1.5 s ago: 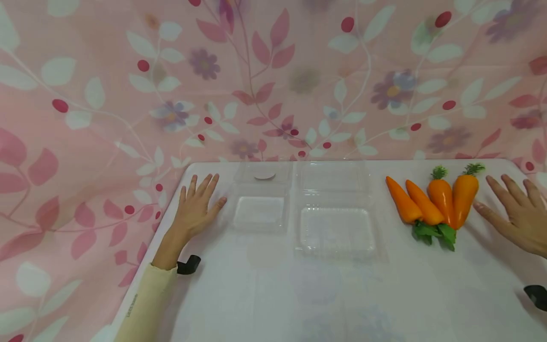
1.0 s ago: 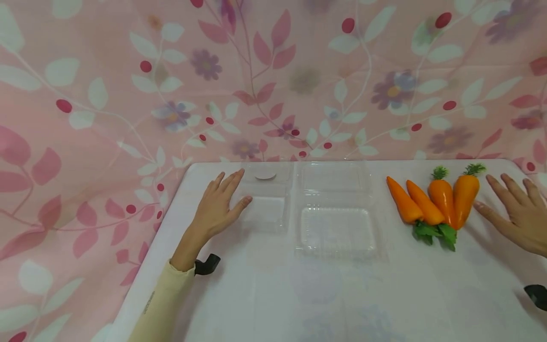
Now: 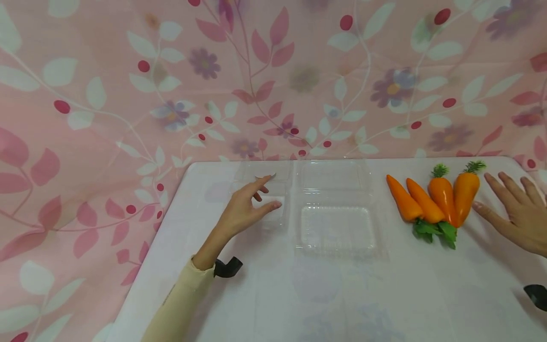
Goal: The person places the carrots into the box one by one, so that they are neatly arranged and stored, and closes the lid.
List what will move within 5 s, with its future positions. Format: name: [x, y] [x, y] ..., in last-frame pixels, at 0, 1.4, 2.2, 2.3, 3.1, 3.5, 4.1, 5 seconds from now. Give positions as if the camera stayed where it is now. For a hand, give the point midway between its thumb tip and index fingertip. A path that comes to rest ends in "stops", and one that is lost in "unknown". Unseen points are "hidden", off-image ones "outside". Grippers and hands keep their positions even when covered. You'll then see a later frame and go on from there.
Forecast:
left hand: [275, 191] [294, 215] [297, 217] [297, 218] [300, 223] stops

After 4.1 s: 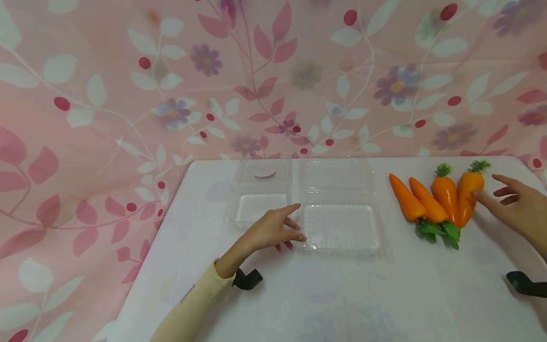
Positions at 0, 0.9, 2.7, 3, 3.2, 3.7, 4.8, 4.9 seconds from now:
light orange toy carrot with feathery top: [468, 195] [468, 195] hidden hidden [480, 190] [455, 190] [408, 191] [402, 192]

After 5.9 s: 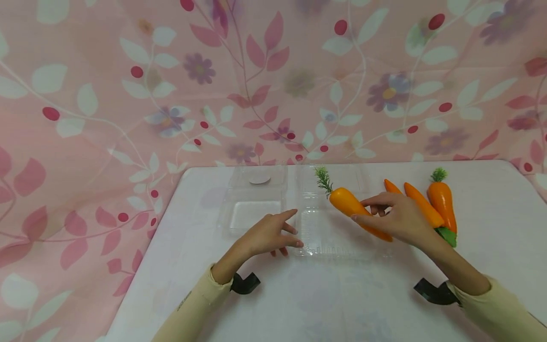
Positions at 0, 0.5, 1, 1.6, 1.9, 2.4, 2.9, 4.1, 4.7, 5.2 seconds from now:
light orange toy carrot with feathery top: [356, 210] [341, 218] [335, 229] [334, 237] stops
right hand: [356, 214] [341, 223] [336, 234] [333, 241] [333, 244] [334, 240] [352, 222] [414, 203] [429, 200] [440, 202]

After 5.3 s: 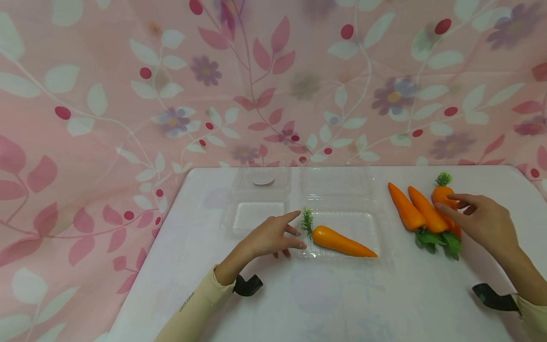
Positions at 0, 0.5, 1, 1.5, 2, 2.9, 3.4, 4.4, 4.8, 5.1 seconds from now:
dark orange toy carrot with feathery top: [445, 204] [445, 204] [445, 204] [447, 206] [449, 207] [454, 199] [437, 195] [401, 196] [384, 199] [373, 202]
right hand: [447, 207] [455, 208] [455, 211] [455, 215] [457, 215] [459, 206] [444, 199] [405, 199] [388, 204] [375, 208]

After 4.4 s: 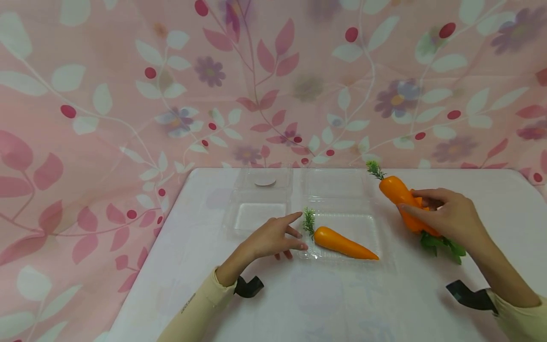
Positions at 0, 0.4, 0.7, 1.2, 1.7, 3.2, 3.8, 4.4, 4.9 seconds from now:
dark orange toy carrot with feathery top: [403, 199] [387, 201] [376, 205] [358, 212] [348, 219] [345, 230] stops
right hand: [408, 202] [390, 206] [377, 210] [357, 216] [348, 225] [347, 221] [366, 191] [375, 177] [377, 182]

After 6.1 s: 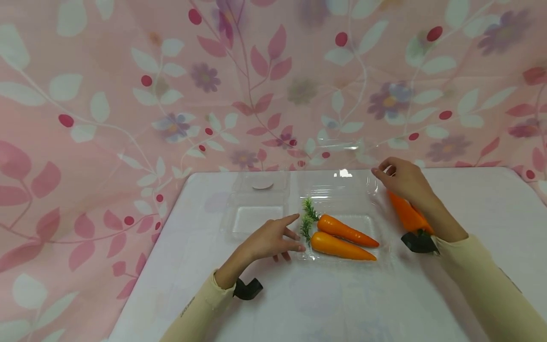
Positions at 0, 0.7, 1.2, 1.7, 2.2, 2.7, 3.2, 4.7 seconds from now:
large clear plastic clamshell box: [340, 214] [341, 215] [342, 223] [341, 227] stops
left hand: [301, 232] [301, 230] [301, 230] [296, 229] [291, 238] [295, 246] [297, 251] [300, 256]
right hand: [375, 173] [385, 192] [391, 211] [389, 219] [387, 224] [388, 227] [392, 229] [390, 256]

